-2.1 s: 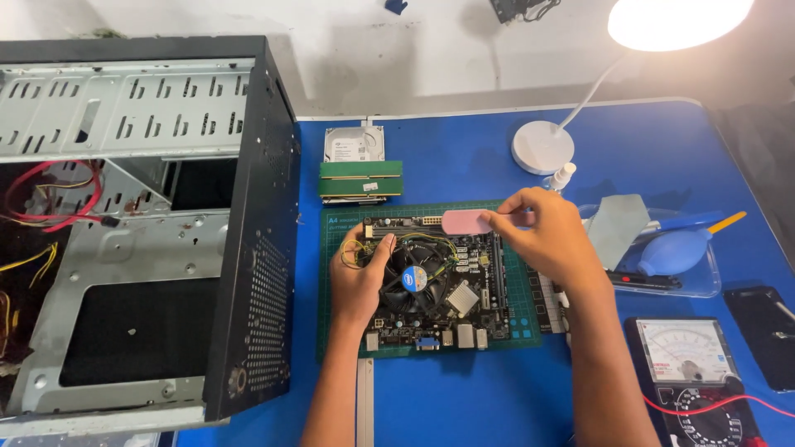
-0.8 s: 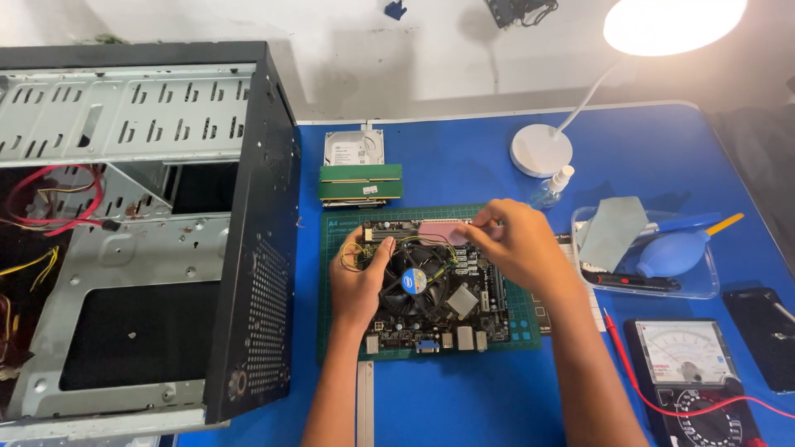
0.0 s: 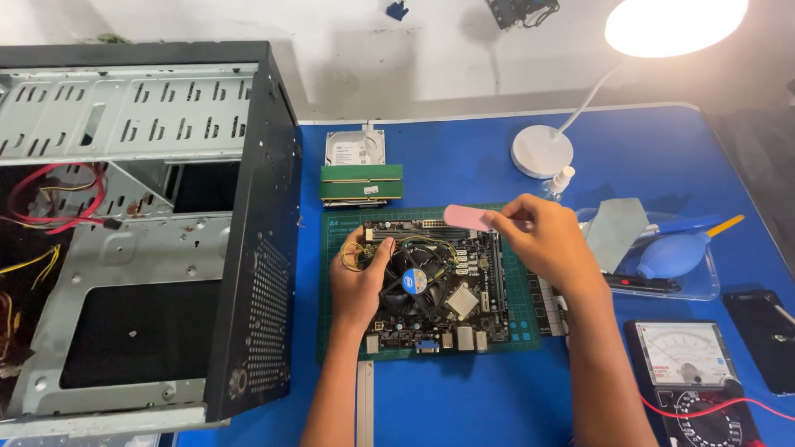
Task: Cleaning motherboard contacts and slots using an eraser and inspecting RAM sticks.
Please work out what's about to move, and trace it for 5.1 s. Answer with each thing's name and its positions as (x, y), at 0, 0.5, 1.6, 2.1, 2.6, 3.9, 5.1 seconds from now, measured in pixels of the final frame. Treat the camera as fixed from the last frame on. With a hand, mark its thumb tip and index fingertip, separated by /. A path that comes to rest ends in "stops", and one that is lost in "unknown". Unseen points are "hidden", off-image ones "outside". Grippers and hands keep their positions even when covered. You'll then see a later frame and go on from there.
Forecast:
pink cleaning brush: (468, 217) (464, 223) (478, 217) (485, 216) (476, 219) (493, 216) (490, 220)
right hand: (484, 216)/(500, 223) (482, 220)/(496, 228) (495, 215)/(511, 227) (502, 211)/(519, 225) (491, 215)/(509, 227) (507, 212)/(525, 226) (508, 220)/(520, 241)

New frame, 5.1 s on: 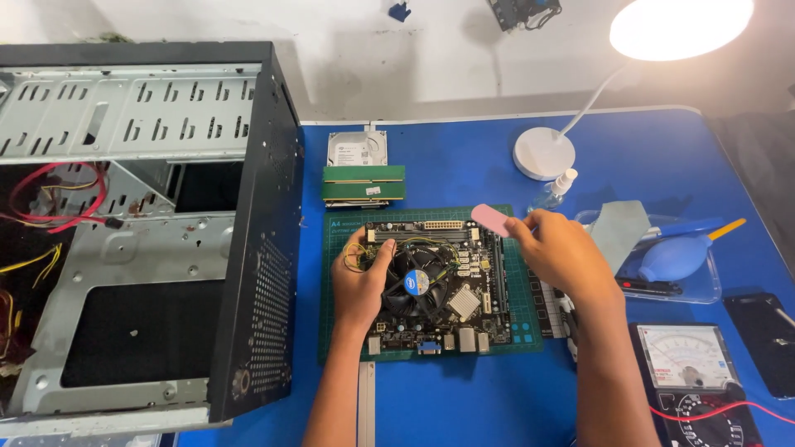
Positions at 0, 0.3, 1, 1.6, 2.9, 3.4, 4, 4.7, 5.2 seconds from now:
pink cleaning brush: (492, 221) (496, 220) (487, 221) (494, 221) (494, 229) (489, 237) (492, 235) (494, 231) (488, 235)
right hand: (510, 222)/(522, 242) (512, 221)/(524, 240) (506, 222)/(516, 240) (512, 224)/(524, 242) (515, 228)/(524, 251) (512, 238)/(520, 260) (509, 234)/(524, 257) stops

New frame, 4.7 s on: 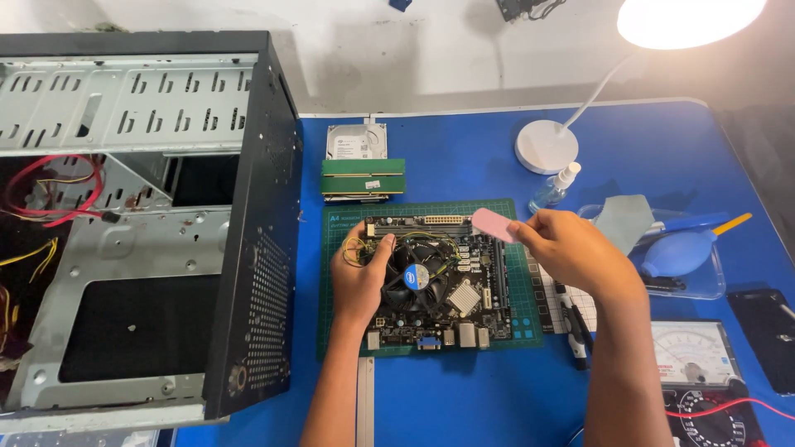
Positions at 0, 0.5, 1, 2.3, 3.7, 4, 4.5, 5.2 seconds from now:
right hand: (514, 228)/(528, 250) (510, 230)/(523, 248) (512, 227)/(526, 248) (502, 218)/(516, 243) (521, 218)/(534, 238) (522, 217)/(534, 239) (519, 234)/(536, 258) (512, 228)/(526, 250)

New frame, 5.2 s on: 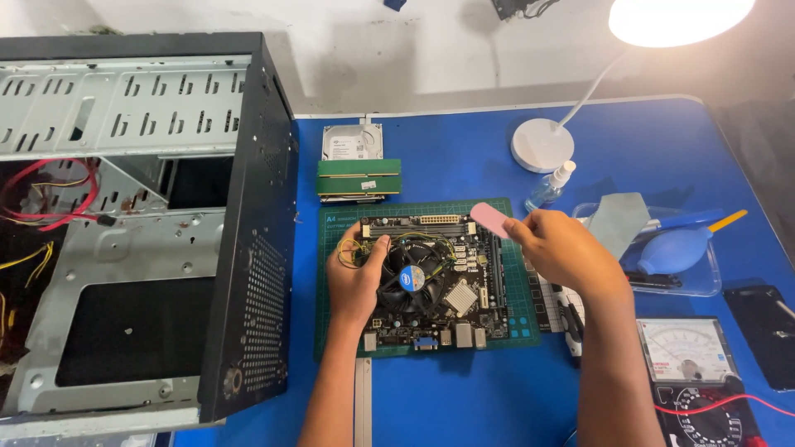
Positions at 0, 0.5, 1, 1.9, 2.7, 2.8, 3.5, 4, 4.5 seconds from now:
pink cleaning brush: (492, 221) (497, 229) (498, 231) (495, 253) (489, 247) (483, 247) (483, 246) (481, 246) (475, 247)
right hand: (508, 226)/(522, 248) (512, 231)/(530, 255) (513, 233)/(528, 255) (512, 251)/(532, 272) (501, 244)/(519, 261) (495, 245)/(510, 260) (497, 241)/(508, 254) (493, 241)/(506, 255) (486, 242)/(499, 256)

